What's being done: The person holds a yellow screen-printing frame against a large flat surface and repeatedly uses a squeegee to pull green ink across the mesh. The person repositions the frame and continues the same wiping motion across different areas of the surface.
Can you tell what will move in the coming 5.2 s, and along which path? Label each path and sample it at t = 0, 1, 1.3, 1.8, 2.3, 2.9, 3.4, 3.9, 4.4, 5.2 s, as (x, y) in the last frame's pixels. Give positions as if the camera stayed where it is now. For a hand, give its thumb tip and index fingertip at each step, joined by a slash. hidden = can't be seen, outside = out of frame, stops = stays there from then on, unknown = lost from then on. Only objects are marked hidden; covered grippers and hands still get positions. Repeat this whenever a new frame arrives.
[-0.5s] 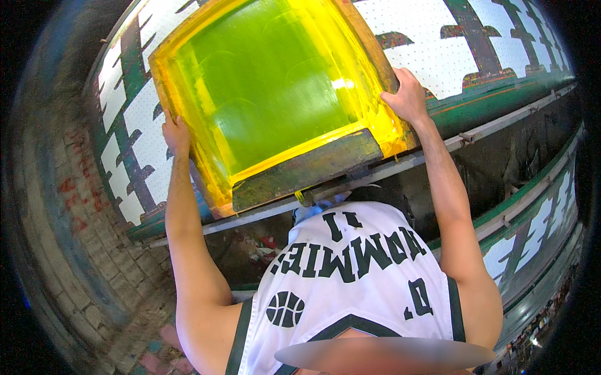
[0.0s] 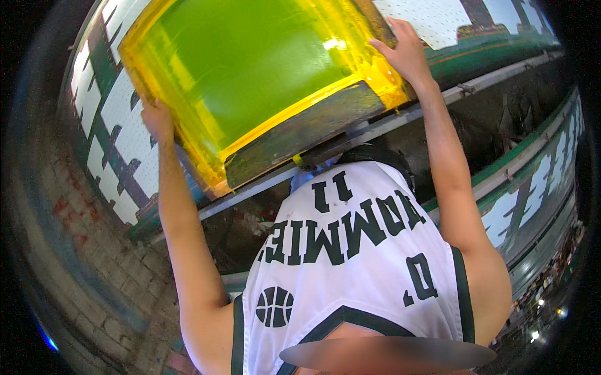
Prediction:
yellow screen-printing frame: (263, 67) (246, 58) (242, 59) (241, 53) (244, 51) (248, 55) (257, 63) (255, 53) (259, 54) (253, 49)
long dark squeegee: (305, 131) (286, 118) (248, 52) outside outside outside (275, 58) (289, 110) (298, 136) (303, 134)
right hand: (372, 40)/(382, 18) (306, 119)/(285, 104) (263, 50)/(251, 43) outside outside outside (290, 61)/(281, 51) (311, 111)/(291, 101) (317, 144)/(299, 124) (374, 38)/(376, 21)

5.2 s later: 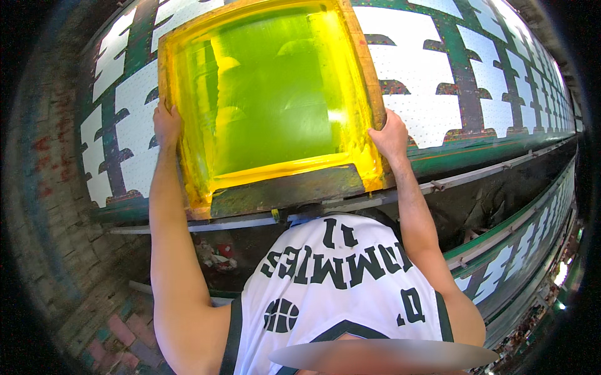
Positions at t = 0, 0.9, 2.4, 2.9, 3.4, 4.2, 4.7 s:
yellow screen-printing frame: (272, 103) (374, 80) (401, 88) (406, 86) (401, 83) (401, 91) (402, 88)
long dark squeegee: (286, 191) (384, 166) (436, 162) (425, 136) (394, 29) (392, 5) (409, 70)
left hand: (174, 105)/(163, 97) (241, 65)/(228, 51) (316, 67)/(305, 52) (322, 66)/(311, 51) (319, 72)/(309, 54) (318, 71)/(309, 53) (320, 67)/(310, 49)
right hand: (373, 127)/(380, 113) (455, 112)/(461, 97) (444, 171)/(438, 157) (435, 139)/(429, 126) (402, 32)/(396, 27) (389, 3)/(387, 0) (417, 71)/(413, 66)

